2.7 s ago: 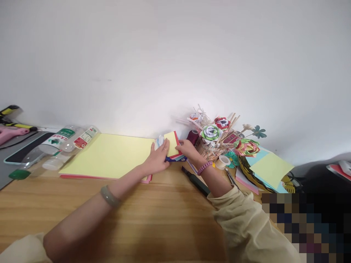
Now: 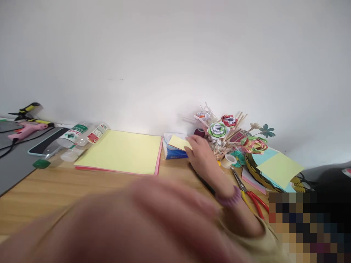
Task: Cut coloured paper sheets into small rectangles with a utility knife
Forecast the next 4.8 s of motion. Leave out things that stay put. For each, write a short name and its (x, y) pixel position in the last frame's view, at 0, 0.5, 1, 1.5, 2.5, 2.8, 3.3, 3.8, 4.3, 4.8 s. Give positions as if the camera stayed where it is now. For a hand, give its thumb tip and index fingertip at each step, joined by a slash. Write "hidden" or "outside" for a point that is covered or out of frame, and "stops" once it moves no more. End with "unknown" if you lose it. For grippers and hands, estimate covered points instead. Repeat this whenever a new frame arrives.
yellow paper sheet: (122, 151) (122, 151) (122, 151) (122, 151) (120, 157) (122, 154) (108, 204) (145, 247) (148, 228) (144, 227)

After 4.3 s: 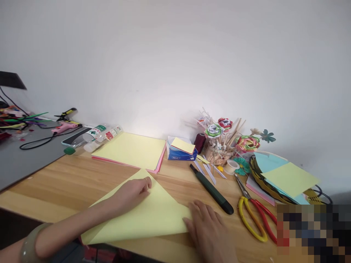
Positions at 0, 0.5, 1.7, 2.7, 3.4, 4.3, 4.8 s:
yellow paper sheet: (144, 212) (140, 215) (145, 216) (146, 215) (145, 217) (148, 211) (151, 210)
left hand: (145, 191)/(147, 194) (149, 188)/(152, 194) (148, 197)/(159, 190) (144, 201)/(157, 190) (144, 200)/(155, 189) (153, 190)/(160, 185) (148, 197)/(159, 186)
right hand: (186, 218)/(184, 206) (169, 222)/(162, 207) (165, 225)/(162, 209) outside/(202, 242) (184, 255)/(182, 231) (182, 242)/(181, 216) (187, 262)/(198, 220)

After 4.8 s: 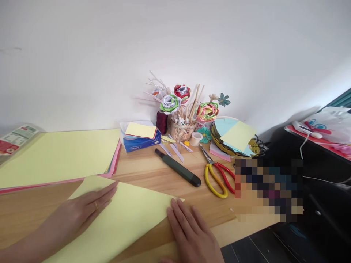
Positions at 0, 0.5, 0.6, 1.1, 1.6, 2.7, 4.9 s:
left hand: (104, 209)/(117, 190) (105, 207)/(116, 188) (105, 208)/(117, 189) (104, 205)/(116, 183) (104, 204)/(118, 186) unknown
right hand: (161, 261)/(168, 209) (166, 247)/(170, 211) (173, 230)/(171, 210) (149, 261)/(156, 213) (156, 256)/(161, 219) (180, 249)/(185, 208) (173, 232)/(161, 214)

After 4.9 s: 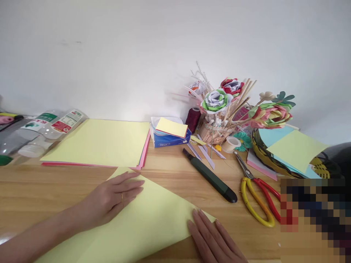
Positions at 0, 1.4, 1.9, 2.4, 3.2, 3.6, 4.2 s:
yellow paper sheet: (137, 221) (132, 224) (133, 227) (127, 232) (130, 226) (126, 224) (121, 231)
left hand: (129, 196)/(145, 188) (126, 201)/(142, 195) (128, 210)/(144, 191) (130, 210)/(144, 189) (138, 194)/(149, 185) (136, 196)/(149, 185) (134, 197)/(145, 180)
right hand: (201, 249)/(188, 224) outside/(154, 217) outside/(170, 233) (211, 251)/(215, 214) outside outside outside/(202, 219)

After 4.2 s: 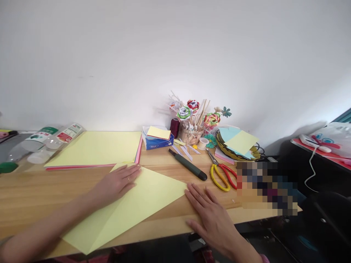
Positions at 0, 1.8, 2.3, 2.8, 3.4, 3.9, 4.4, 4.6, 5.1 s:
yellow paper sheet: (125, 206) hidden outside (142, 212) (149, 196) (148, 200) (151, 176) stops
right hand: (188, 219)/(184, 190) (147, 195)/(151, 199) outside/(98, 253) (172, 193)/(167, 188) (184, 179)/(176, 181) (181, 196)/(169, 192) (173, 185)/(175, 192) (174, 181)/(181, 190) (173, 179)/(181, 186)

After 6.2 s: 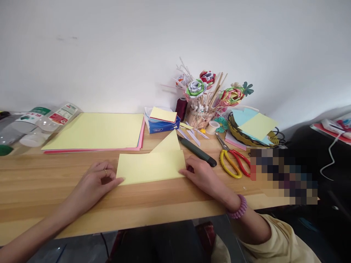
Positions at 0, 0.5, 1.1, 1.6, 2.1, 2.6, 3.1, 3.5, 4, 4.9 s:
yellow paper sheet: (155, 163) (154, 164) (155, 163) (159, 163) (158, 161) (159, 160) (158, 160) (156, 160) (157, 162) (162, 166)
left hand: (122, 178)/(112, 185) (122, 178)/(111, 185) (122, 176)/(115, 172) (119, 180)/(144, 183) (124, 182)/(144, 175) (126, 183)/(146, 180) (129, 186)/(148, 180) (127, 183)/(147, 181) (120, 182)/(143, 182) (138, 175)/(159, 182)
right hand: (181, 170)/(188, 174) (181, 170)/(186, 173) (182, 171)/(185, 171) (182, 170)/(181, 164) (155, 205)/(153, 177) (149, 212)/(149, 179) (149, 213)/(149, 178) (163, 215)/(160, 177) (185, 204)/(180, 175) (201, 158)/(200, 146)

